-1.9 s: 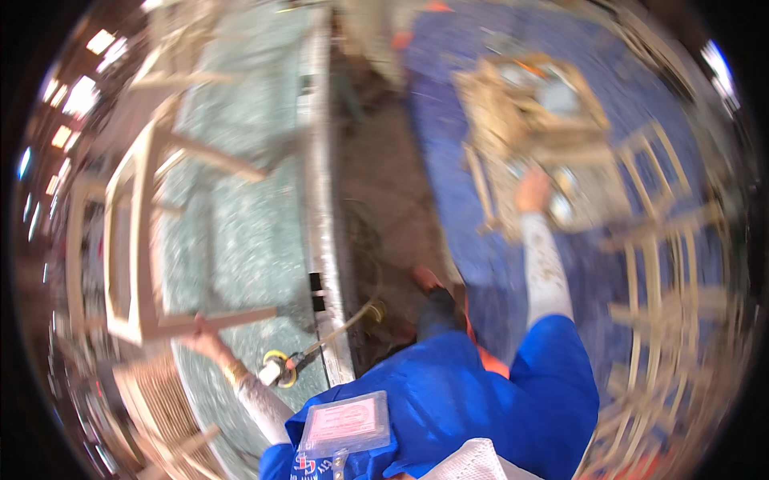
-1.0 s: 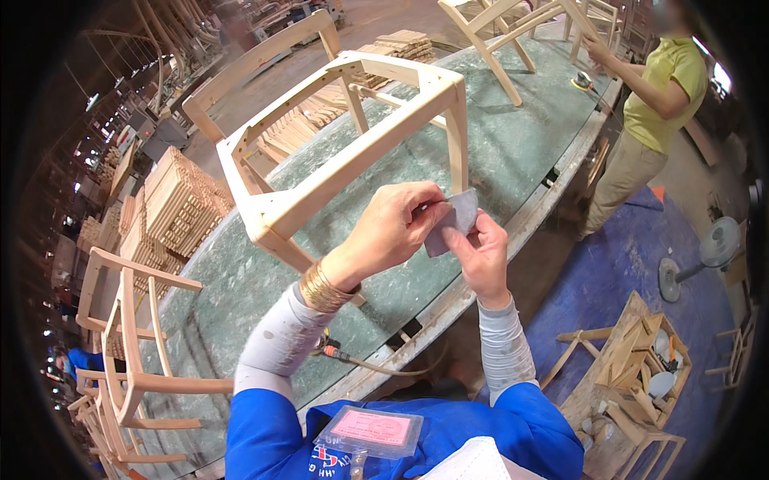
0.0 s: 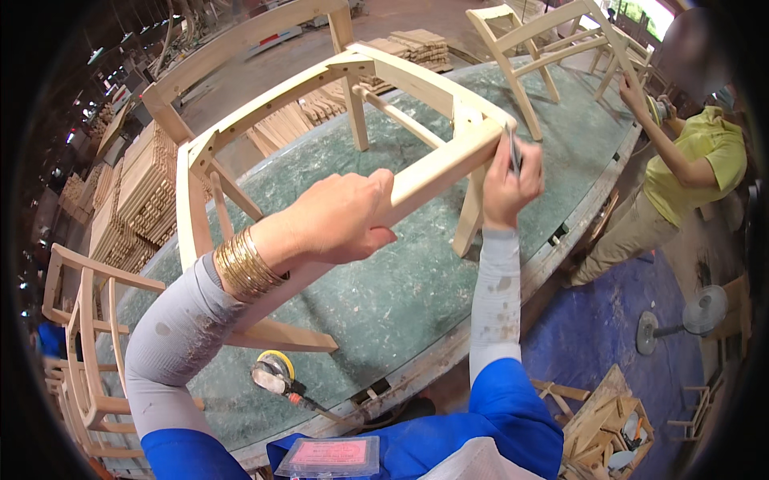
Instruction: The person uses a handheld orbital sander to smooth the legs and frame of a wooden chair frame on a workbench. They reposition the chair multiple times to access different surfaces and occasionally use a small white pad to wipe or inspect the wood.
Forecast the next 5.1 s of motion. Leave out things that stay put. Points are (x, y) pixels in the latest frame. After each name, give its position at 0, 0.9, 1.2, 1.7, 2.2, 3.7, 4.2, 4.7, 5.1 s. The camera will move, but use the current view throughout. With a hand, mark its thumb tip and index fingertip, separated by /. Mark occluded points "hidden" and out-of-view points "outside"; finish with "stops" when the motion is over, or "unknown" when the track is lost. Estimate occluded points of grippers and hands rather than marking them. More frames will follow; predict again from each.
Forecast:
wooden chair frame: (90, 354) (90, 354) (90, 354) (90, 354) (90, 354) (104, 432) stops
gray sandpaper piece: (513, 151) (517, 159) (498, 205) (479, 448) hidden hidden hidden hidden hidden
orbital sander with yellow pad: (274, 373) (274, 373) (274, 373) (274, 373) (274, 373) (229, 389) (125, 379) (124, 380) (124, 389)
right hand: (505, 137)/(510, 143) (503, 136)/(509, 146) (494, 194)/(498, 203) (481, 451)/(481, 449) (545, 421)/(562, 401) (264, 370)/(239, 350) (146, 351)/(126, 328) (145, 349)/(126, 319) (146, 355)/(131, 322)

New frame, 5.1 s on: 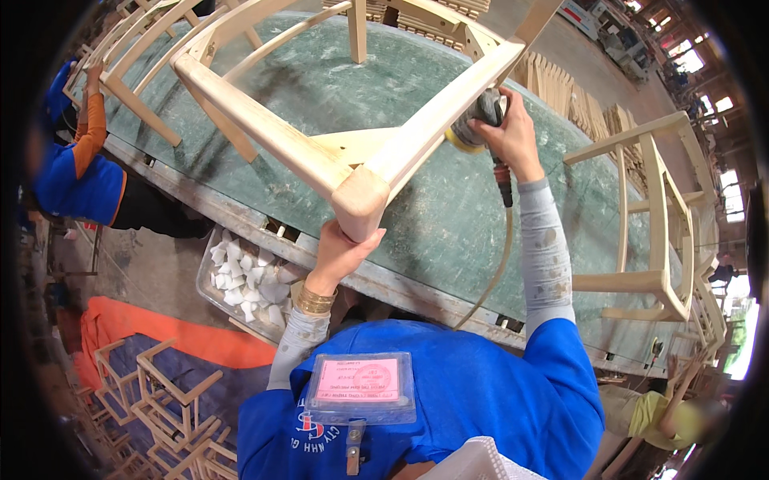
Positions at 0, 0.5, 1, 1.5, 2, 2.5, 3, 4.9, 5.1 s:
wooden chair frame: (348, 90) (352, 91) (361, 76) (326, 55) (255, 29) (371, 35) (334, 24) (404, 8) (403, 3)
orbital sander with yellow pad: (477, 120) (489, 129) (515, 157) (543, 234) (549, 240) (549, 240) (521, 231) (443, 275) (418, 269)
left hand: (381, 235)/(369, 214) (388, 235)/(377, 219) (387, 232)/(378, 219) (161, 233)/(185, 199) (107, 176)/(149, 164) (140, 95)/(185, 104) (151, 71)/(196, 88) (219, 73)/(259, 80) (221, 70)/(255, 71)
right hand: (476, 120)/(504, 91) (487, 130)/(507, 97) (499, 155)/(530, 123) (525, 224)/(545, 213) (468, 66)/(454, 77) (544, 171)/(515, 173) (510, 229)/(534, 215) (448, 278)/(468, 244) (428, 272)/(441, 235)

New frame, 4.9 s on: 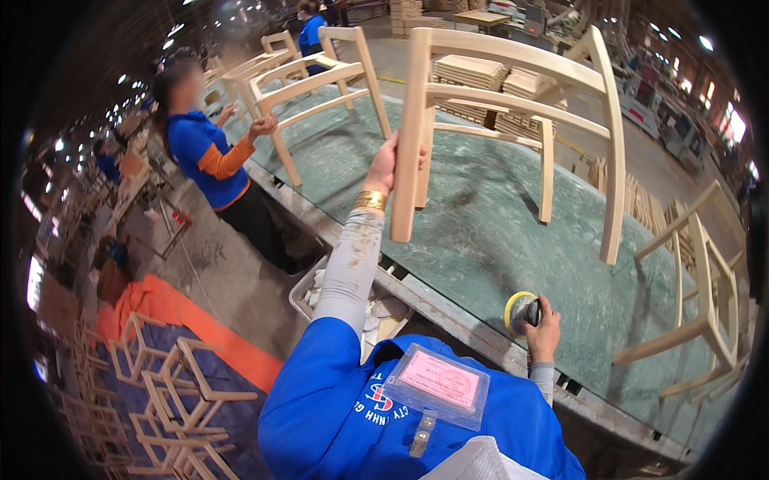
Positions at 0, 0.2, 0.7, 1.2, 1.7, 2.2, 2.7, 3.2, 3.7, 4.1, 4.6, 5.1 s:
wooden chair frame: (505, 114) (497, 109) (494, 105) (492, 103) (501, 103) (503, 128) (497, 137) (514, 134) (524, 152) (525, 145) (533, 152) (622, 198)
orbital sander with yellow pad: (524, 313) (506, 308) (492, 301) (496, 298) (502, 285) (490, 91) (465, 71) (528, 246) (515, 310) (537, 313) stops
left hand: (395, 127)/(420, 142) (399, 126)/(421, 134) (405, 124)/(428, 130) (408, 125)/(431, 129) (405, 136)/(428, 141) (404, 173)/(427, 178) (403, 187)/(426, 190) (402, 184)/(426, 192) (428, 150)/(428, 151) (442, 158)/(440, 162) (465, 175)/(464, 172) (585, 228)/(581, 222)
right hand: (525, 325)/(543, 294) (509, 319)/(523, 287) (496, 310)/(505, 278) (498, 307)/(505, 275) (503, 294)/(517, 262) (500, 113)/(499, 64) (478, 89)/(466, 41) (519, 259)/(552, 213) (514, 313)/(535, 293) (562, 255)/(550, 249) (567, 179)/(562, 172) outside

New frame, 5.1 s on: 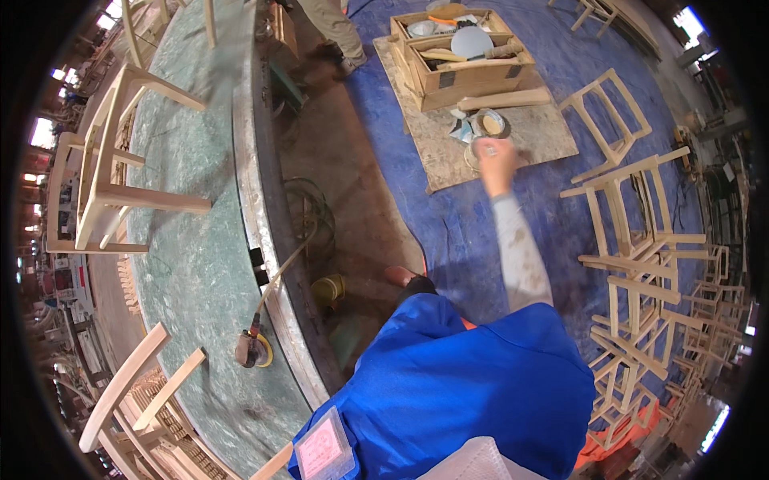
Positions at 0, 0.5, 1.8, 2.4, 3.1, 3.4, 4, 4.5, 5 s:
wooden chair frame: (150, 426) (153, 421) (174, 458) outside outside outside (156, 461) (139, 419) (156, 434)
left hand: (190, 433)/(190, 430) (173, 421)/(176, 419) outside/(193, 479) outside stops
right hand: (467, 144)/(470, 144) (489, 118)/(493, 117) (502, 109)/(505, 110) (165, 456)/(163, 455) outside outside (346, 239)/(351, 237) (459, 127)/(460, 122) (456, 118)/(459, 121)

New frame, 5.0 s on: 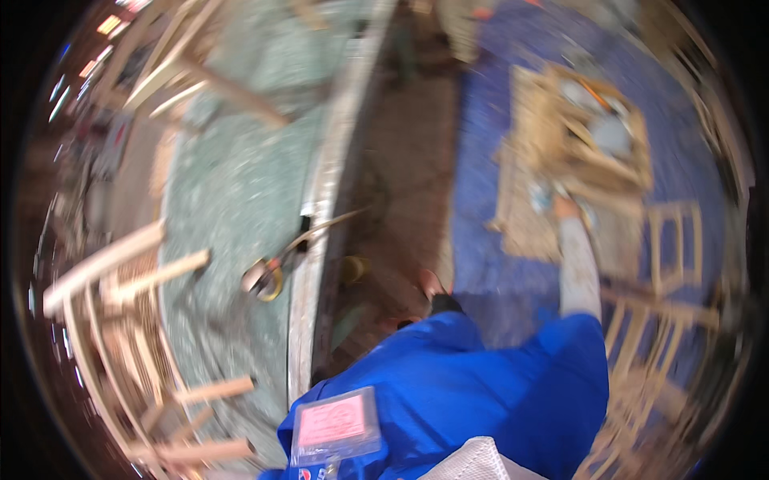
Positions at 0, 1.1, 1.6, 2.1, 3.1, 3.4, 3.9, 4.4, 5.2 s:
wooden chair frame: (126, 360) (119, 412) (114, 411) (113, 412) (116, 413) stops
small white glue bottle: hidden (91, 390) (106, 435) (103, 435) (110, 429) stops
left hand: (144, 430)/(148, 423) (148, 450)/(152, 444) stops
right hand: (544, 185)/(544, 187) (84, 386)/(85, 387) (104, 436)/(107, 432) (102, 436)/(105, 432) (107, 430)/(111, 427) stops

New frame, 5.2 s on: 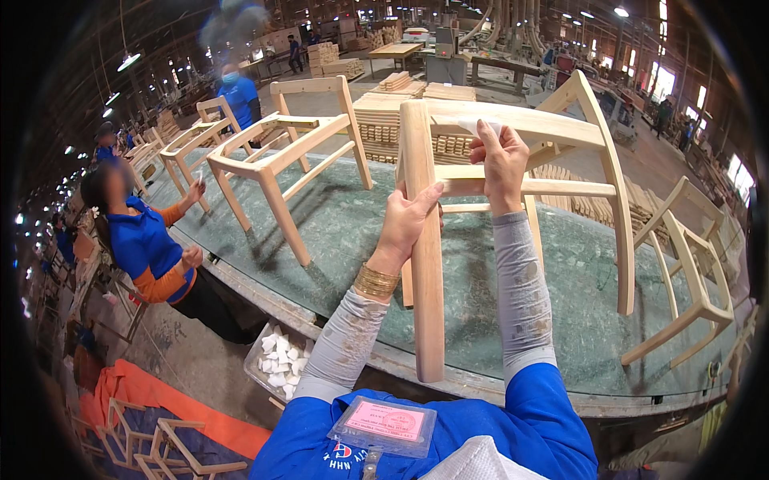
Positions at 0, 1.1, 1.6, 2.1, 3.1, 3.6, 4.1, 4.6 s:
wooden chair frame: (507, 168) (503, 169) (502, 169) (506, 187) (513, 200) (524, 216) (531, 228) (526, 213)
small white glue bottle: (482, 127) (483, 123) (480, 122) (570, 198) (589, 454) (589, 446) (641, 347) (543, 173)
left hand: (439, 184)/(432, 184) (442, 185)/(435, 182) (441, 185)/(434, 182) (433, 180)/(430, 185) (429, 168)/(429, 180) (439, 191)/(436, 201) (473, 229)/(465, 224) (477, 241)/(466, 228)
right hand: (483, 120)/(481, 130) (480, 117)/(479, 125) (477, 115)/(477, 124) (576, 194)/(568, 198) (596, 450)/(591, 452) (597, 442)/(592, 443) (650, 349)/(644, 341) (552, 165)/(544, 172)

